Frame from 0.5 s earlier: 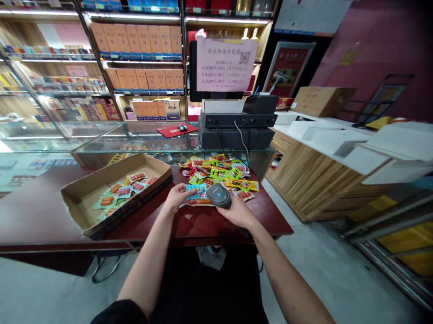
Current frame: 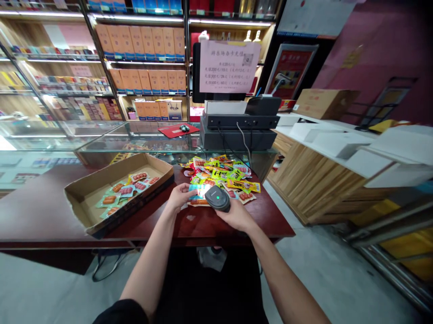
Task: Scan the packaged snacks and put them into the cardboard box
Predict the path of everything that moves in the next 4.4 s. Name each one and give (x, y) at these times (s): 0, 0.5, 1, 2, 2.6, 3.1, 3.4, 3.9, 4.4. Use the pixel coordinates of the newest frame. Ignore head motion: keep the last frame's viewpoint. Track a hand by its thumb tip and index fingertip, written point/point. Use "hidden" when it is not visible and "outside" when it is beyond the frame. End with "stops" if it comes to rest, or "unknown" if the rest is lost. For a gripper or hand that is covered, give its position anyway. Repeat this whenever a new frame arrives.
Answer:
gray handheld barcode scanner: (217, 198) (202, 185) (204, 175) (231, 149) (213, 158) (211, 164) (211, 163) (210, 163) (225, 152)
shallow cardboard box: (119, 192) (119, 192) (129, 187) (157, 190) stops
small blue snack packet: (198, 192) (152, 170) hidden hidden hidden hidden hidden hidden hidden
small lime-green snack packet: hidden hidden hidden (212, 161) (192, 158) (196, 157) (196, 159) (189, 156) hidden
left hand: (201, 190)/(194, 190) (153, 169)/(148, 167) (166, 186)/(167, 187) (208, 163)/(206, 163) (191, 153)/(191, 154) (193, 156)/(193, 156) (193, 158)/(191, 157) (187, 154)/(184, 155) (153, 154)/(151, 158)
right hand: (215, 210)/(212, 203) (200, 197)/(199, 191) (201, 185)/(200, 182) (230, 156)/(229, 154) (212, 167)/(210, 163) (210, 172)/(207, 168) (212, 172)/(208, 167) (210, 172)/(206, 168) (221, 162)/(223, 165)

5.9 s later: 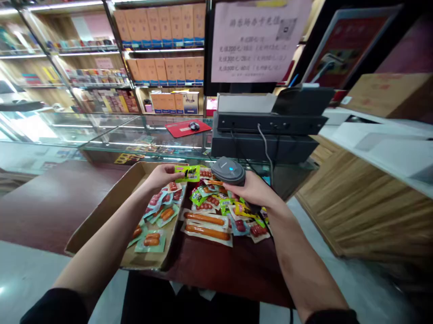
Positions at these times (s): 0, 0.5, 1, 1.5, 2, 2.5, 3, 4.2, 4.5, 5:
gray handheld barcode scanner: (228, 171) (203, 185) (202, 186) (205, 183) (230, 167) (243, 162) (245, 162) (203, 188) stops
small lime-green snack packet: (187, 173) (179, 170) (180, 171) (165, 168) hidden hidden hidden hidden hidden hidden
left hand: (187, 176)/(183, 174) (176, 170)/(176, 169) (177, 172)/(177, 170) (161, 168)/(159, 167) (108, 179)/(111, 178) (196, 173)/(196, 172) (206, 180)/(210, 177) (171, 178)/(170, 178) stops
right hand: (223, 186)/(221, 181) (199, 199)/(196, 192) (199, 199)/(196, 191) (200, 198)/(199, 192) (220, 181)/(229, 190) (232, 175)/(239, 185) (238, 175)/(235, 173) (200, 203)/(196, 191) stops

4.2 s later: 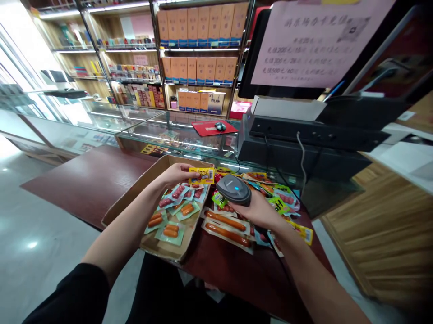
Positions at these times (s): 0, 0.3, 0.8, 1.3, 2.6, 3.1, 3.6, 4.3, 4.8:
gray handheld barcode scanner: (233, 190) (233, 191) (232, 191) (237, 188) (266, 176) (259, 180) (253, 182) (252, 184) (247, 186)
small yellow snack packet: (202, 176) (202, 179) (203, 179) (156, 191) stops
long yellow sausage packet: (228, 235) (228, 235) (228, 235) (228, 235) (236, 231) (220, 188) (220, 186) (199, 174) (171, 190)
left hand: (202, 175)/(199, 175) (203, 178)/(200, 178) (204, 178)/(200, 178) (164, 168)/(162, 169) (234, 233)/(238, 234) (227, 182)/(227, 182) (227, 181)/(226, 178) (204, 167)/(203, 165) (165, 164)/(165, 162)
right hand: (229, 204)/(225, 192) (229, 205)/(226, 195) (229, 205)/(225, 195) (232, 201)/(232, 200) (257, 192)/(258, 196) (253, 194)/(249, 187) (248, 196)/(243, 185) (245, 197)/(241, 187) (240, 198)/(238, 191)

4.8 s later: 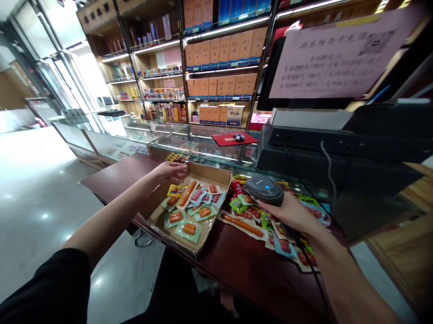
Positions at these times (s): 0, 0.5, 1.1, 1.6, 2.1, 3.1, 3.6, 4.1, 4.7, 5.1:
gray handheld barcode scanner: (264, 190) (278, 185) (301, 179) (300, 179) (289, 182) (272, 188) (266, 190) (272, 188) (308, 180) (315, 179)
long yellow sausage packet: (242, 225) (242, 225) (251, 230) (249, 230) (242, 207) (237, 193) (187, 180) (186, 187) stops
left hand: (189, 167)/(188, 167) (246, 196)/(245, 192) (250, 239)/(258, 228) (245, 232)/(254, 232) (253, 201)/(251, 202) (245, 188)/(244, 185) (192, 169)/(192, 171) (205, 171)/(204, 172) (265, 195)/(263, 190) (263, 201)/(268, 197)
right hand: (257, 201)/(255, 195) (269, 197)/(268, 195) (290, 193)/(290, 197) (289, 193)/(286, 192) (280, 198)/(278, 194) (267, 202)/(262, 192) (260, 203)/(255, 192) (263, 201)/(263, 197) (296, 194)/(294, 193) (301, 194)/(301, 198)

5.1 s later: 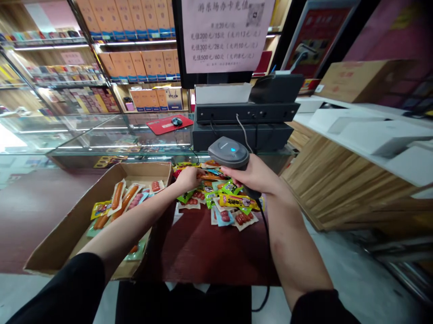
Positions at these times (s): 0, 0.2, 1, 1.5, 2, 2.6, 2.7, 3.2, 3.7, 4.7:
gray handheld barcode scanner: (229, 153) (227, 154) (209, 166) (209, 165) (204, 170) (219, 159) (222, 158) (241, 150) (243, 150) (198, 177)
long yellow sausage packet: (211, 177) (207, 174) (170, 163) (168, 162) (123, 172) (120, 198) stops
long yellow sausage packet: hidden hidden hidden hidden hidden hidden hidden (213, 165) (215, 166) (169, 175)
left hand: (204, 182)/(207, 177) (200, 177)/(199, 174) (158, 164)/(157, 161) (158, 162)/(155, 160) (111, 168)/(113, 169) (124, 154)/(124, 163) (146, 156)/(144, 165) (207, 166)/(198, 164) (205, 171)/(207, 169) (147, 176)/(145, 176)
right hand: (221, 171)/(223, 173) (219, 171)/(219, 169) (209, 182)/(205, 177) (207, 182)/(203, 172) (197, 186)/(197, 178) (211, 176)/(216, 178) (214, 174)/(221, 177) (232, 168)/(241, 172) (234, 167)/(239, 172) (196, 190)/(193, 182)

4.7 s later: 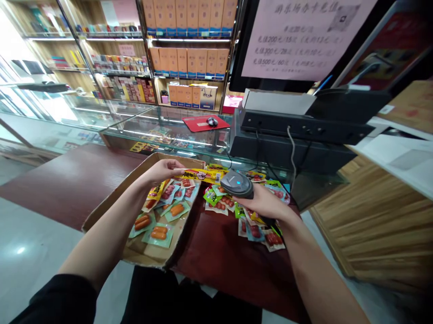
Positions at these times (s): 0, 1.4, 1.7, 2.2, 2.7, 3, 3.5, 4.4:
gray handheld barcode scanner: (237, 184) (255, 178) (281, 172) (299, 170) (254, 178) (229, 189) (225, 189) (238, 182)
long yellow sausage packet: (202, 175) (171, 179) stops
small blue snack packet: hidden hidden hidden (266, 182) (221, 175) (198, 173) (196, 174) hidden
left hand: (188, 172)/(184, 171) (187, 164)/(179, 167) (221, 179)/(219, 178) (229, 189)/(232, 187) (220, 173)/(213, 170) (199, 170)/(195, 168) (198, 174)/(192, 171) (166, 160)/(164, 159)
right hand: (233, 198)/(229, 188) (247, 191)/(245, 186) (268, 188)/(266, 186) (285, 188)/(288, 192) (248, 193)/(244, 181) (225, 204)/(220, 189) (219, 202)/(215, 190) (229, 196)/(228, 191)

